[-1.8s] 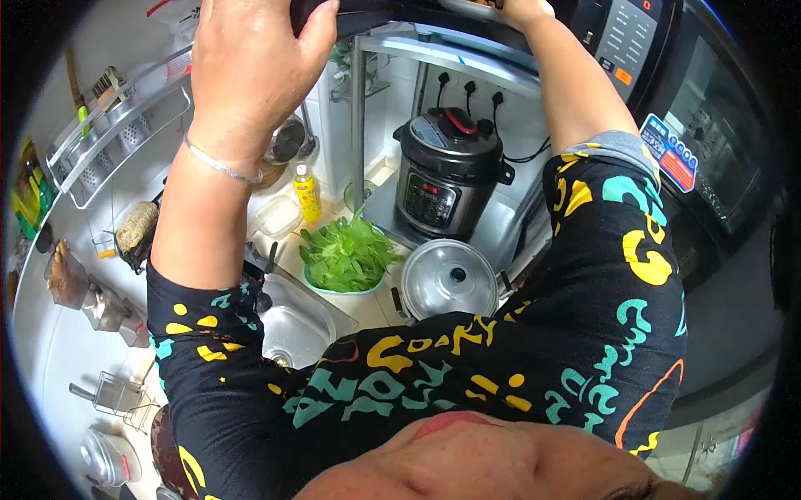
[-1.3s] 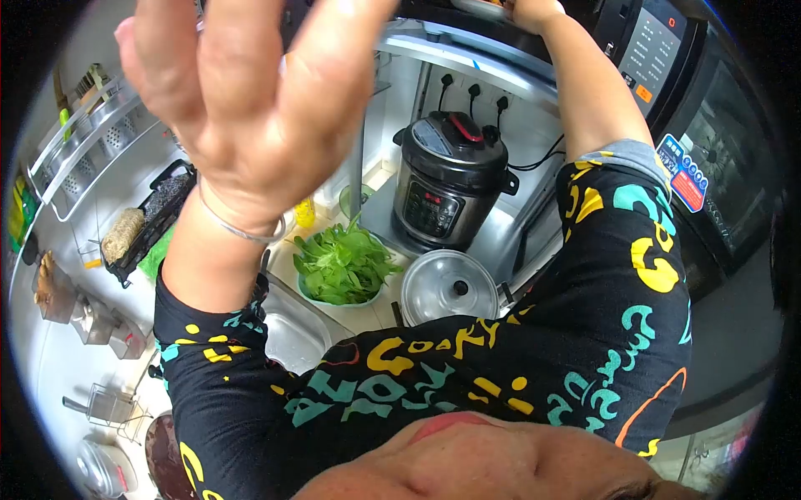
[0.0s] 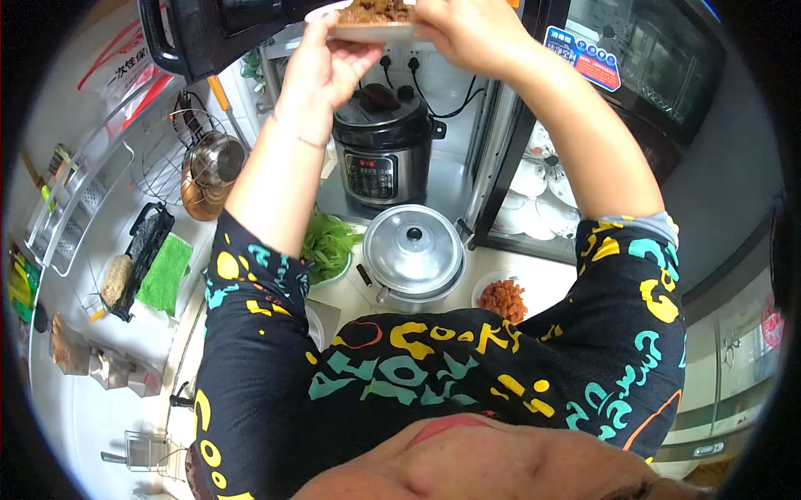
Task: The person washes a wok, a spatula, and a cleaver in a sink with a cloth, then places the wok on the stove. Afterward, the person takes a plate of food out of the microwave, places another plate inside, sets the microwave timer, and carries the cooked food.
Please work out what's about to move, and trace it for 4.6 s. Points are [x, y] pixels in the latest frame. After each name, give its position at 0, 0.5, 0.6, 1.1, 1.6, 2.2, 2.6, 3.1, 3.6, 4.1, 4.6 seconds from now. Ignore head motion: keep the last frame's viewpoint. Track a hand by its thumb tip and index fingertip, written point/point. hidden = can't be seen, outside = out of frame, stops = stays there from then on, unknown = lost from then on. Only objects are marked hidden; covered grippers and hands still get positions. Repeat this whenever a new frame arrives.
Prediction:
white plate of brown meat: [373, 15] [416, 201] [432, 228] [536, 292] [570, 300] [568, 304] [558, 301] [551, 301] stops
white plate of orange-red food: [503, 300] [503, 300] [503, 300] [503, 300] [503, 300] [498, 306] [492, 318] [507, 304] [473, 171] outside outside
left hand: [337, 8]/[360, 4] [379, 236]/[398, 214] [395, 263]/[411, 242] [512, 312]/[520, 302] [485, 326]/[483, 331] [481, 323]/[482, 321] [471, 332]/[473, 332] [477, 319]/[484, 317] [398, 205]/[399, 212] outside outside
right hand: [427, 26]/[431, 19] [471, 262]/[485, 234] [510, 267]/[523, 238] [583, 305]/[569, 294] [593, 322]/[593, 314] [584, 324]/[585, 318] [574, 320]/[576, 312] [570, 320]/[564, 319] [575, 332]/[576, 328] [556, 330]/[556, 328] [575, 332]/[576, 332]

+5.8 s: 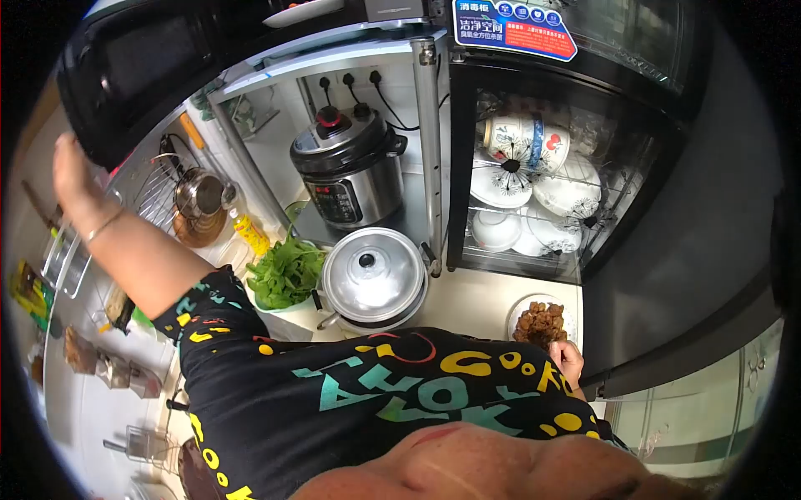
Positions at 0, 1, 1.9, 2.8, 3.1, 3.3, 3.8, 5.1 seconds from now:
black microwave door: [135, 77] [250, 25] [297, 4] stops
left hand: [66, 143]/[75, 138] outside outside [446, 304]/[450, 301] [441, 258]/[438, 250] [440, 199]/[433, 181] [449, 299]/[445, 290] outside
right hand: [553, 346]/[554, 350] [570, 380]/[568, 386] [569, 345]/[569, 350] [577, 338]/[576, 346] [574, 338]/[575, 344] [574, 337]/[574, 344] [574, 341]/[574, 348] [574, 332]/[573, 338]

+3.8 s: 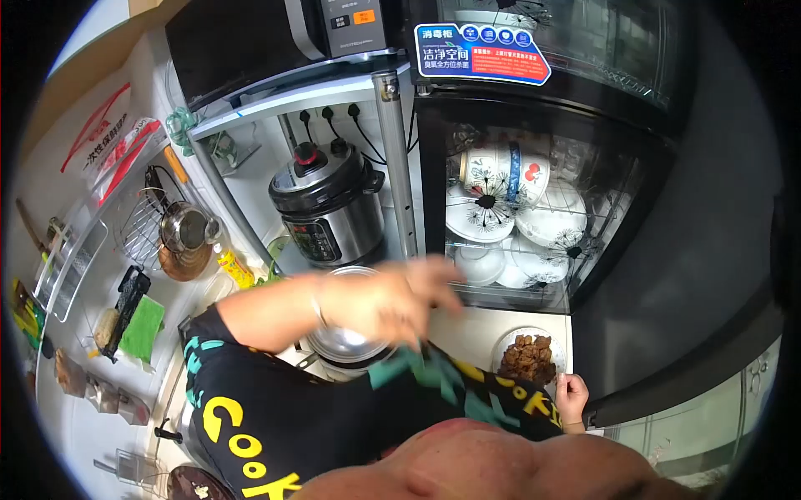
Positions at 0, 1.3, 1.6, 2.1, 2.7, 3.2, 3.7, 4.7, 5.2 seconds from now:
left hand: [408, 354]/[404, 344] outside outside outside [354, 26]/outside [371, 61]/[369, 15] [368, 51]/[359, 12] unknown

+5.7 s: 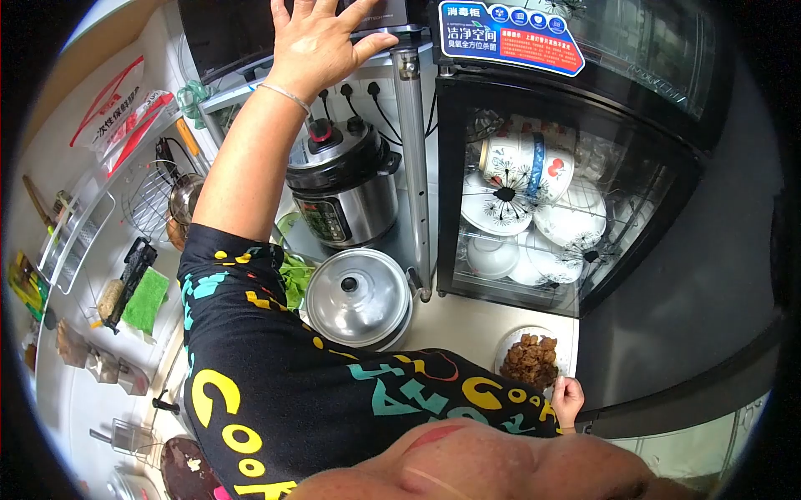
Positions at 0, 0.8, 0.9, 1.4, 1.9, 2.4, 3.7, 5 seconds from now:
white plate of brown meat: [531, 360] [531, 360] [531, 360] [531, 360] [531, 360] [531, 360] [533, 366] outside
right hand: [559, 379]/[558, 387] [559, 376]/[558, 384] [560, 375]/[559, 383] [559, 372]/[559, 379] [561, 378]/[561, 384] [561, 390]/[561, 394] [547, 381]/[546, 375] outside/[525, 492]

